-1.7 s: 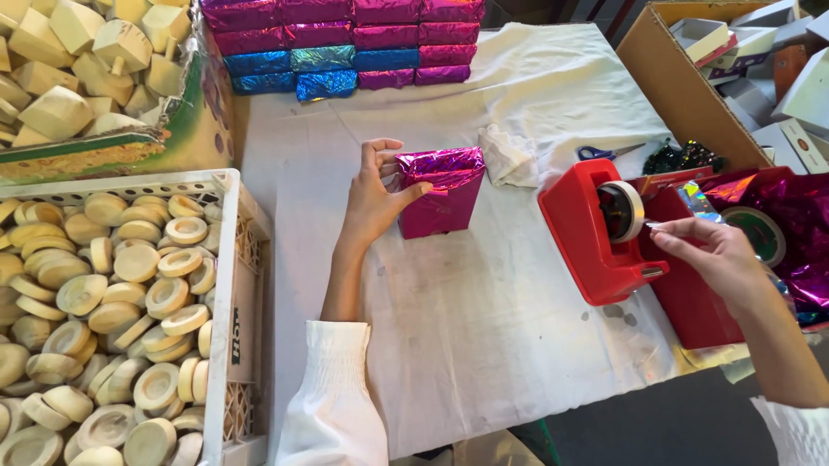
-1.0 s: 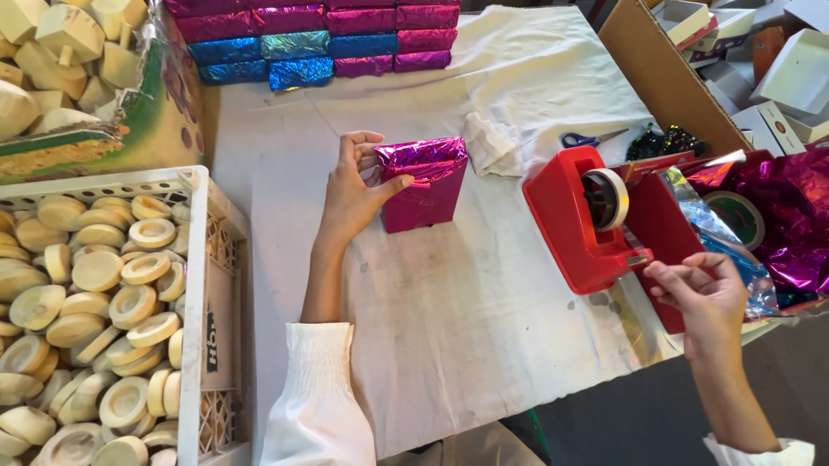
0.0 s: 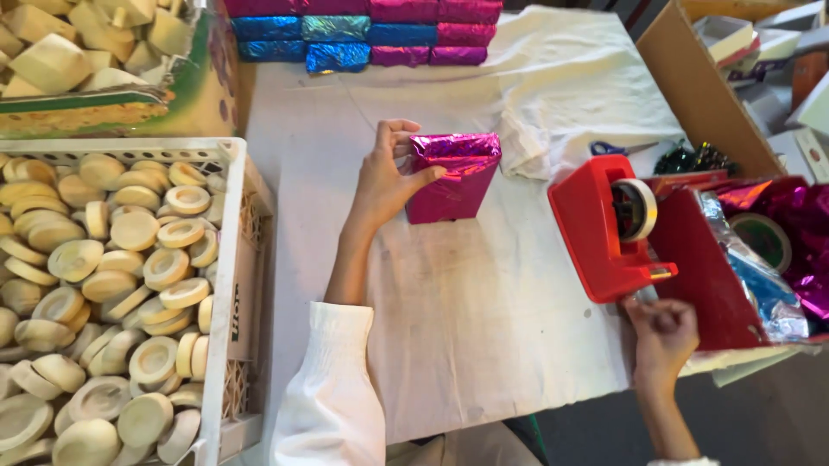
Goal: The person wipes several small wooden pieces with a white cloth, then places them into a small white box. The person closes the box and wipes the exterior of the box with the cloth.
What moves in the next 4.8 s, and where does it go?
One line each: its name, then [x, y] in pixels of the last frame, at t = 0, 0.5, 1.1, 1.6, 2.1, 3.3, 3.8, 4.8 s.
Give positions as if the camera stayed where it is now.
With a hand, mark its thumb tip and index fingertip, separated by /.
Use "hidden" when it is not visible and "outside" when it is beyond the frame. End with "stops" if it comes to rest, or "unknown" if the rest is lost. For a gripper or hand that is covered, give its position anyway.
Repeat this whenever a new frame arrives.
pink foil-wrapped box: [452, 176] [450, 180] [449, 178] [454, 174] [464, 171] [514, 122] [510, 125] outside
strip of clear tape: [631, 302] [512, 218] [475, 177] [470, 176] hidden hidden hidden hidden
left hand: [441, 170]/[414, 128] [442, 173]/[413, 132] [446, 177]/[415, 132] [445, 174]/[415, 136] [451, 173]/[419, 134] [468, 157]/[489, 115] [479, 170]/[429, 126] [494, 231]/[495, 207]
right hand: [635, 304]/[656, 305] [503, 226]/[535, 212] [460, 175]/[484, 174] [463, 170]/[481, 180] [465, 177]/[474, 189] [542, 158]/[533, 154] [523, 165]/[523, 152] [699, 10]/[672, 33]

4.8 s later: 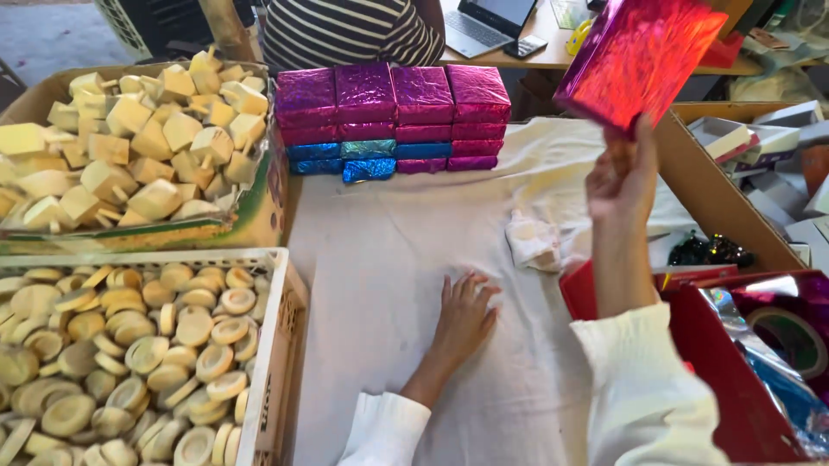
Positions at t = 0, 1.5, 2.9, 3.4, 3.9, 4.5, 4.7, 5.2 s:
pink foil-wrapped box: [640, 58] [503, 141] stops
white wiping cloth: [534, 241] [534, 241] [534, 241] [462, 226] [441, 288] [438, 301] stops
plain wooden spinning top: hidden hidden hidden hidden hidden hidden [115, 184] [82, 149]
left hand: [496, 308]/[495, 286] [486, 305]/[478, 289] [473, 315]/[465, 293] [455, 296]/[453, 277] [448, 279]/[423, 253] [139, 140]/[102, 128] [149, 200]/[123, 170] [41, 106]/[73, 119]
right hand: [649, 119]/[631, 136] [520, 133]/[542, 130] [502, 217]/[510, 209] [473, 234]/[472, 223] [445, 284]/[447, 266] [445, 286]/[446, 270] stops

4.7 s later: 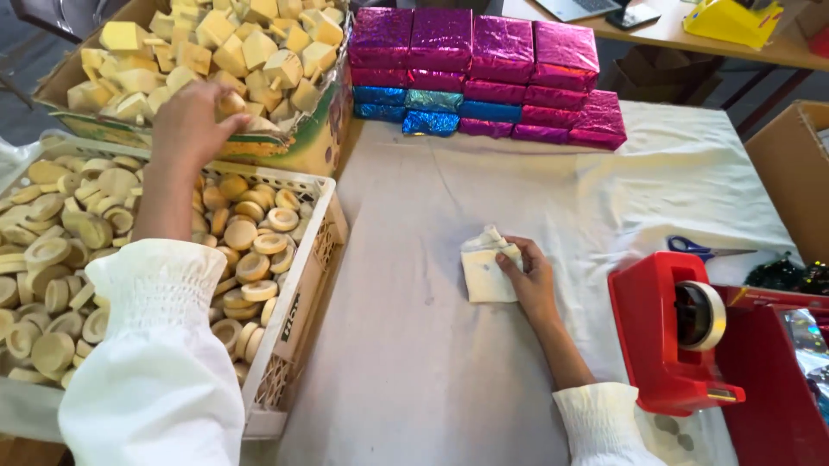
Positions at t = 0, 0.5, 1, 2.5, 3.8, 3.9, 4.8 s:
white wiping cloth: [490, 267] [493, 267] [489, 270] [540, 251] [532, 265] [530, 266] [470, 288]
plain wooden spinning top: [229, 104] [208, 68] hidden hidden [465, 297] [470, 295] hidden
left hand: [254, 123]/[237, 92] [183, 23]/[204, 39] [289, 75]/[289, 53] [544, 291]/[550, 221] [438, 307]/[468, 270] [449, 304]/[467, 272] [469, 310]/[460, 296]
right hand: [501, 256]/[506, 240] [501, 256]/[505, 241] [500, 262]/[503, 247] [550, 238]/[551, 223] [546, 261]/[560, 254] [540, 260]/[551, 255] [488, 305]/[478, 285]

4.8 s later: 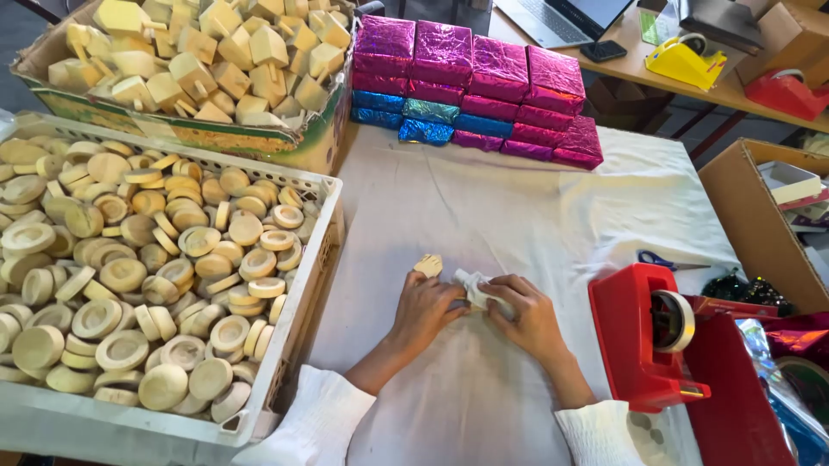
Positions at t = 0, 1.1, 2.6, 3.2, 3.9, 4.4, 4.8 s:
white wiping cloth: [477, 289] [483, 290] [482, 283] [485, 282] [490, 278] [481, 279] [515, 272]
left hand: [472, 310]/[462, 297] [479, 294]/[469, 280] [466, 299]/[455, 297] [465, 301]/[453, 299] [467, 300]/[454, 298] [469, 299]/[454, 298] [462, 284]/[462, 282]
right hand: [492, 306]/[483, 286] [498, 295]/[484, 270] [492, 301]/[480, 279] [494, 301]/[486, 280] [497, 298]/[490, 281] [494, 295]/[487, 273] [520, 281]/[513, 261]

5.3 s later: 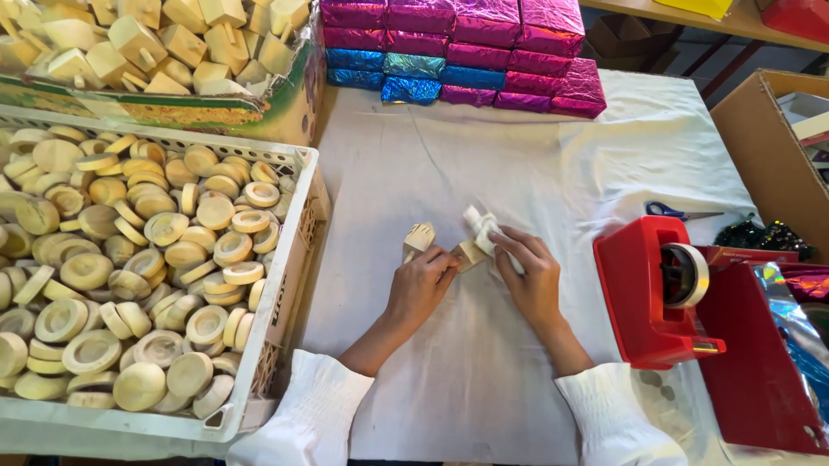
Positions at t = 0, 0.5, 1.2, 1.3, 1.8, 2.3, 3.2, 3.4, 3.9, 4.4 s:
white wiping cloth: [486, 232] [502, 226] [473, 241] [473, 252] [478, 246] [486, 249] [473, 249] [492, 247] [492, 298] [514, 253]
plain wooden spinning top: [470, 252] [471, 251] [472, 263] [473, 268] [470, 261] [464, 246] [463, 257] [472, 254] [478, 252] [470, 215]
wooden spinning top with dark grain: [418, 238] [418, 238] [418, 238] [418, 238] [418, 238] [418, 238] [418, 238] [418, 238] [424, 238] [456, 255]
left hand: [457, 267]/[455, 265] [453, 264]/[453, 256] [460, 270]/[453, 267] [460, 271]/[454, 267] [461, 272]/[456, 270] [453, 264]/[455, 264] [456, 273]/[455, 264] [454, 274]/[451, 265] [444, 254]/[420, 211] [455, 269]/[431, 230]
right hand: [497, 252]/[493, 235] [513, 244]/[511, 226] [498, 257]/[493, 235] [487, 264]/[476, 247] [501, 257]/[489, 243] [495, 259]/[488, 242] [488, 266]/[478, 244] [506, 254]/[499, 237] [500, 278]/[493, 277] [539, 247]/[534, 236]

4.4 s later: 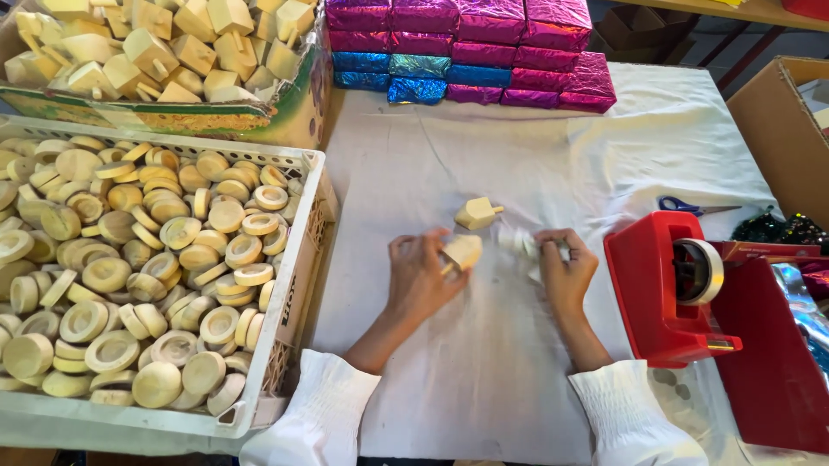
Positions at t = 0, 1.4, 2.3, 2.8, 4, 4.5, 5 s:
white wiping cloth: [522, 250] [472, 249] [475, 245] [473, 248] [490, 237] [499, 240] [533, 218]
wooden spinning top with dark grain: [462, 252] [469, 263] [481, 258] hidden [482, 255] [481, 252] [479, 243]
left hand: [463, 266]/[438, 228] [473, 273]/[459, 267] [470, 260]/[461, 268] [472, 269]/[463, 268] [470, 273]/[463, 270] [467, 268]/[460, 260] [460, 248]/[439, 240]
right hand: [548, 243]/[542, 232] [491, 269]/[479, 249] [498, 259]/[484, 236] [490, 260]/[481, 244] [509, 257]/[498, 235] [515, 249]/[506, 231] [551, 237]/[546, 216]

